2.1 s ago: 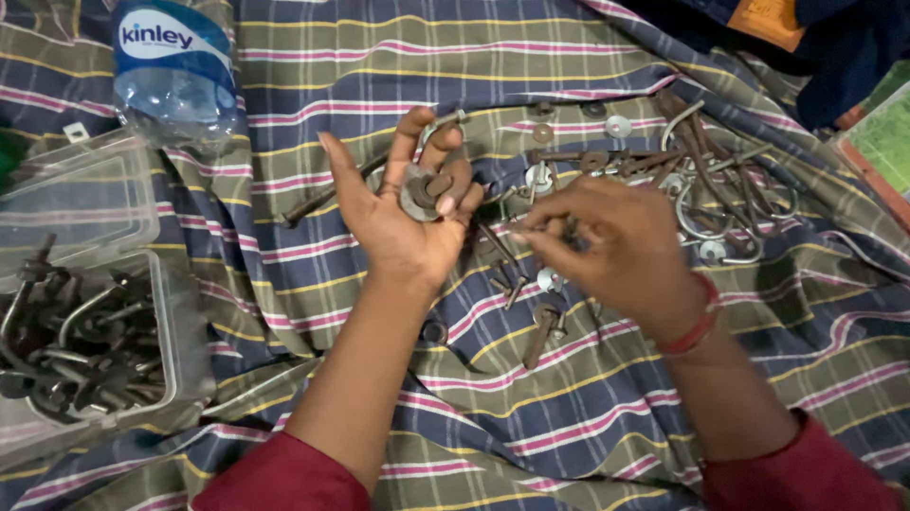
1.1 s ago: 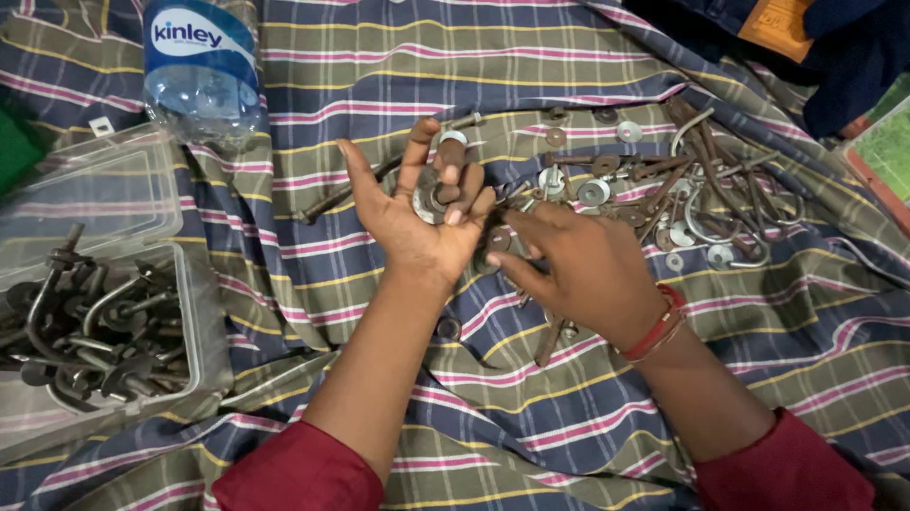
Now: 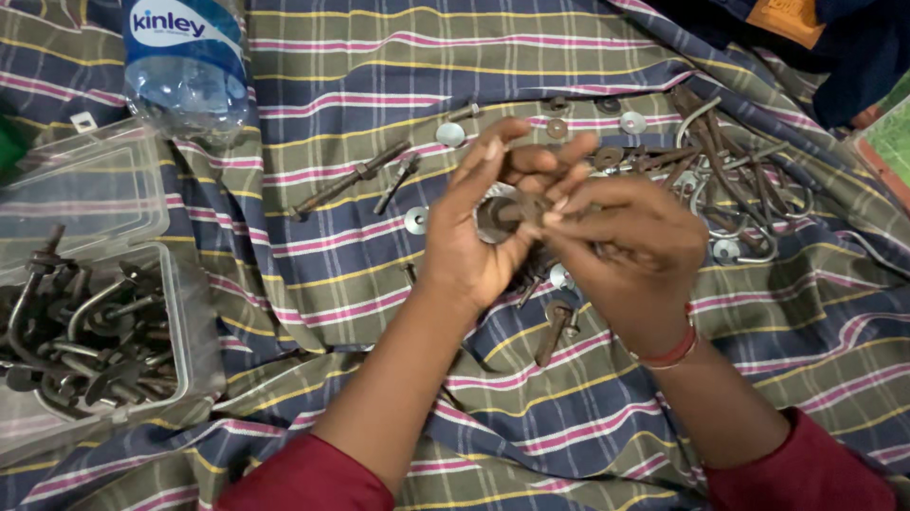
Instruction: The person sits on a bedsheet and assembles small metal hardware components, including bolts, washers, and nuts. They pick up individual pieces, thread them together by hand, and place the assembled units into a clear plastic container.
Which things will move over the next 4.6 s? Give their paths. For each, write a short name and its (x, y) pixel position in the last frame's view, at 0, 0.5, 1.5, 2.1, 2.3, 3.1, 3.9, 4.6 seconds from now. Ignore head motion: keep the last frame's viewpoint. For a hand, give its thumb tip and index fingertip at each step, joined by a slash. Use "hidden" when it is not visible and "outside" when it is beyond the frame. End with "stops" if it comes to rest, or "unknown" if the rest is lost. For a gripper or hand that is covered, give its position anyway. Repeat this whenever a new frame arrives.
rusty bolt with large stacked washers: (500, 216) (506, 223) (509, 228) (448, 195) stops
small rusty washer: (530, 210) (523, 221) (526, 232) (506, 259) (493, 271) stops
left hand: (489, 147)/(522, 128) (505, 156)/(542, 135) (511, 161)/(540, 132) (435, 130)/(452, 94) (430, 132)/(447, 96) (424, 130)/(443, 98) (424, 135)/(443, 103) (428, 135)/(446, 106)
right hand: (542, 228)/(553, 222) (526, 242)/(549, 207) (519, 252)/(545, 203) (517, 268)/(515, 250) (507, 296)/(499, 278) (737, 112)/(722, 127) (711, 250)/(735, 240) (677, 266)/(691, 223)

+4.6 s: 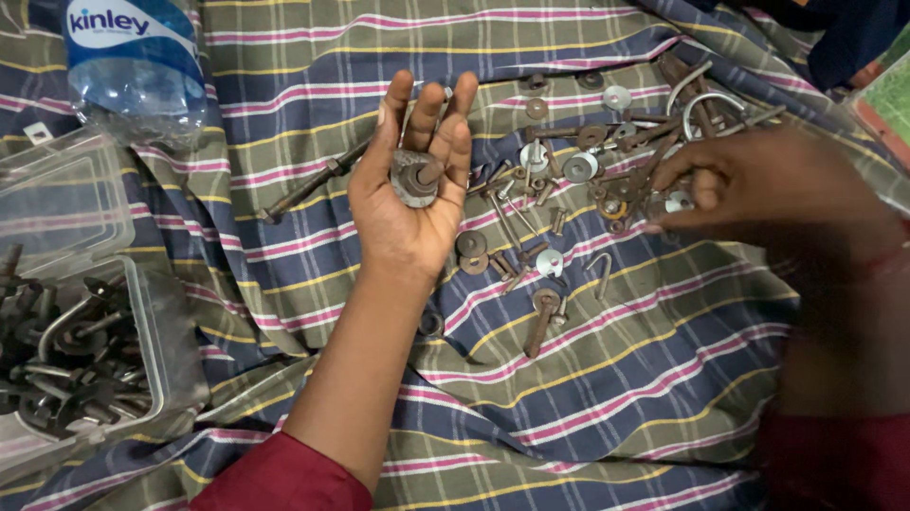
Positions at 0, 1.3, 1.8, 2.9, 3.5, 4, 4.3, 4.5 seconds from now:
rusty bolt with large stacked washers: (417, 177) (415, 174) (423, 179) (482, 213) (474, 193) (493, 201) (495, 207) (499, 208)
yellow-edged rusty washer: (613, 207) (613, 207) (607, 188) (492, 214) (476, 191) (491, 201) (493, 207) (496, 208)
rusty nut: hidden hidden hidden hidden (557, 166) (513, 200) (512, 206) (513, 209)
left hand: (387, 114)/(403, 80) (384, 112)/(398, 76) (390, 114)/(415, 69) (460, 128)/(517, 99) (446, 122)/(487, 99) (471, 127)/(518, 109) (479, 130)/(520, 112) (487, 134)/(526, 115)
right hand: (662, 231)/(674, 185) (656, 137)/(657, 128) (616, 186)/(607, 167) (504, 255)/(512, 235) (574, 195)/(565, 116) (517, 216)/(524, 155) (521, 226)/(517, 183) (518, 231)/(518, 188)

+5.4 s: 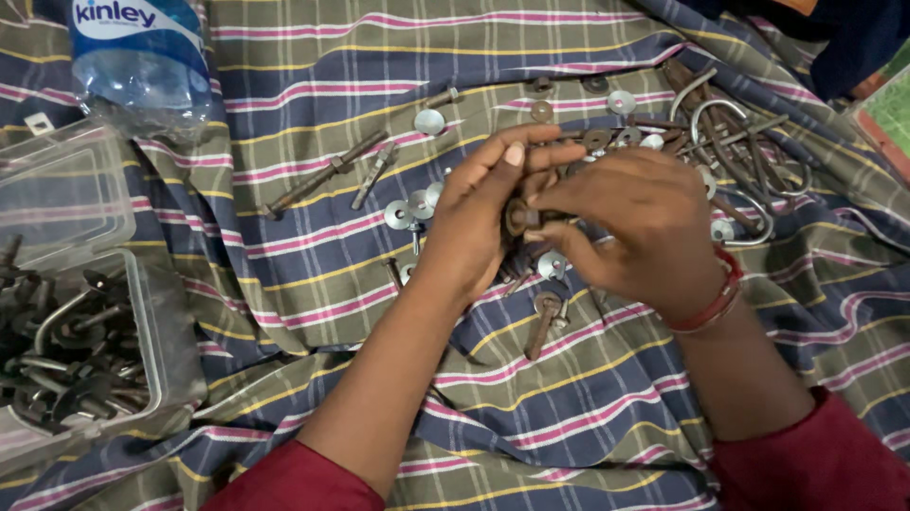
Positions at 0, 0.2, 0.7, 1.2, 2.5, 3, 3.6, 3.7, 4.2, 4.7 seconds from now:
rusty bolt with large stacked washers: (519, 216) (520, 217) (519, 215) (518, 213) (522, 207) (501, 207) (317, 261) (254, 269) (203, 301) (164, 319)
rusty nut: (530, 217) (527, 218) (525, 215) (525, 213) (528, 209) (511, 205) hidden hidden hidden hidden
left hand: (511, 144)/(554, 131) (512, 143)/(554, 130) (510, 140)/(553, 127) (507, 139)/(551, 126) (499, 147)/(535, 143) (460, 132)/(501, 132) (342, 229)/(341, 208) (295, 260)/(272, 220) (180, 320)/(188, 297) (91, 370)/(48, 325)
right hand: (530, 227)/(543, 204) (539, 249)/(563, 198) (540, 205)/(554, 213) (541, 209)/(556, 177) (558, 214)/(529, 190) (549, 186)/(531, 189) (533, 224)/(541, 213) (531, 223)/(543, 214) (544, 233)/(544, 217) (523, 282)/(517, 246)

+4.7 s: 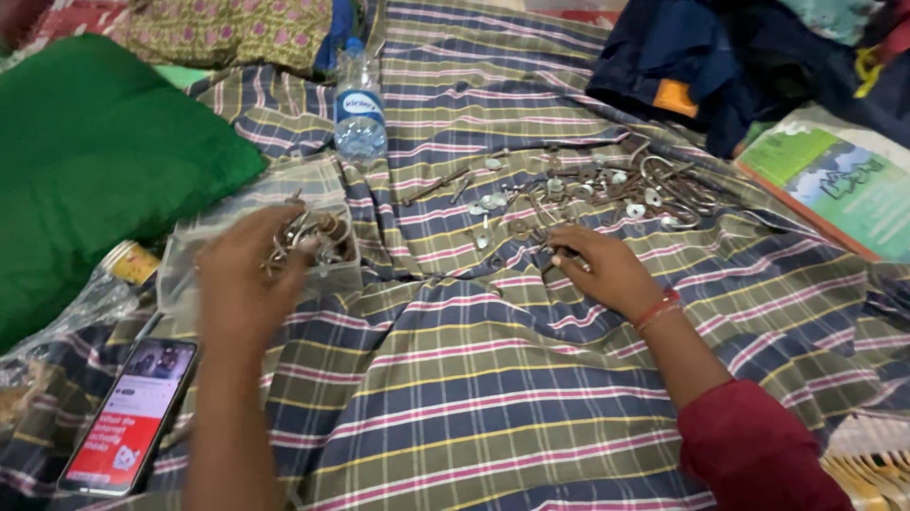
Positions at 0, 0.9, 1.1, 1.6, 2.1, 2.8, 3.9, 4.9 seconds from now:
left hand: (305, 251)/(297, 216) (161, 398)/(105, 374) (171, 416)/(120, 387) (186, 401)/(92, 346) (507, 310)/(497, 252) (504, 328)/(505, 310) (510, 325)/(505, 311) (515, 318)/(508, 295)
right hand: (556, 263)/(552, 240) (557, 266)/(552, 241) (554, 271)/(550, 246) (552, 273)/(549, 247) (563, 267)/(561, 255) (566, 297)/(562, 277) (587, 263)/(584, 246) (595, 254)/(586, 236)

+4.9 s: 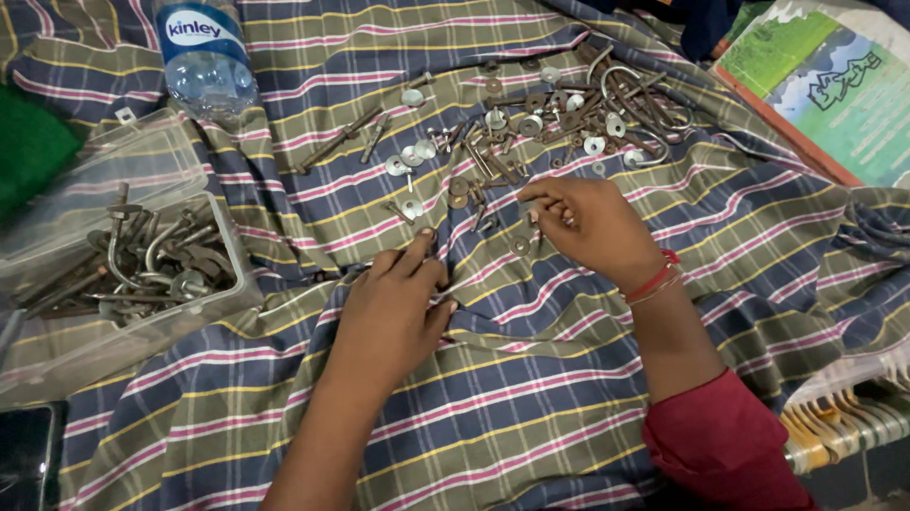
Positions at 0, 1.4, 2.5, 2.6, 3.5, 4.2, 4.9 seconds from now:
pile of loose bolts, hooks and washers: (555, 125) (555, 125) (555, 125) (555, 125) (558, 125) (548, 136) (505, 144)
right hand: (534, 214)/(521, 193) (510, 207)/(494, 193) (520, 197)/(499, 183) (516, 197)/(497, 187) (617, 130)/(654, 99) (526, 208)/(517, 181) (513, 165)/(500, 148)

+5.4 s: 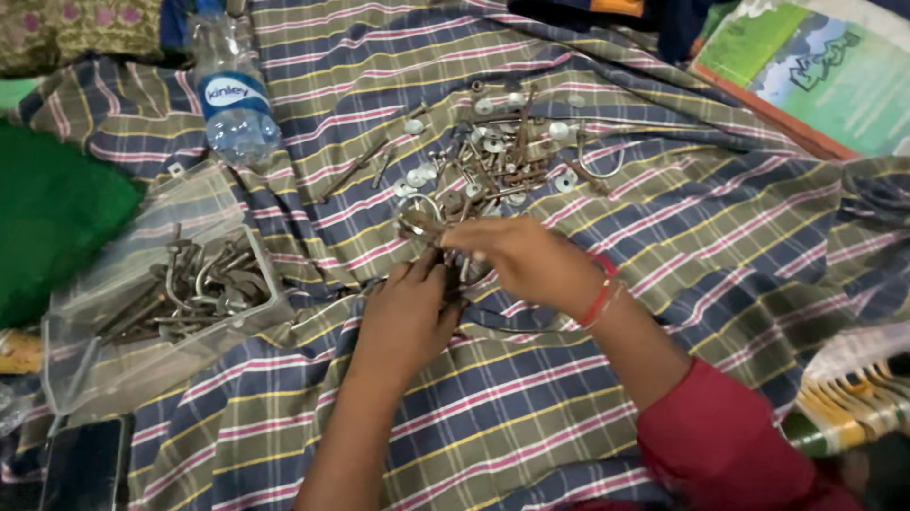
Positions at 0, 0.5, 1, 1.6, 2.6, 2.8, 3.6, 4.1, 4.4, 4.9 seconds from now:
rusty pliers: (431, 231) (463, 190) (439, 177) (421, 203) outside (62, 305) hidden hidden hidden hidden
left hand: (459, 310)/(446, 279) (455, 277)/(442, 256) (462, 260)/(464, 227) (452, 269)/(455, 243) (48, 344)/(45, 332) outside/(11, 339) (201, 321)/(195, 298) (192, 283)/(154, 255) (165, 306)/(161, 279) (69, 349)/(50, 338)
right hand: (483, 253)/(444, 238) (513, 205)/(493, 175) (514, 202)/(502, 166) (434, 281)/(438, 203) (443, 287)/(442, 221) (443, 290)/(442, 224) (437, 307)/(436, 245) (434, 313)/(431, 250) stops

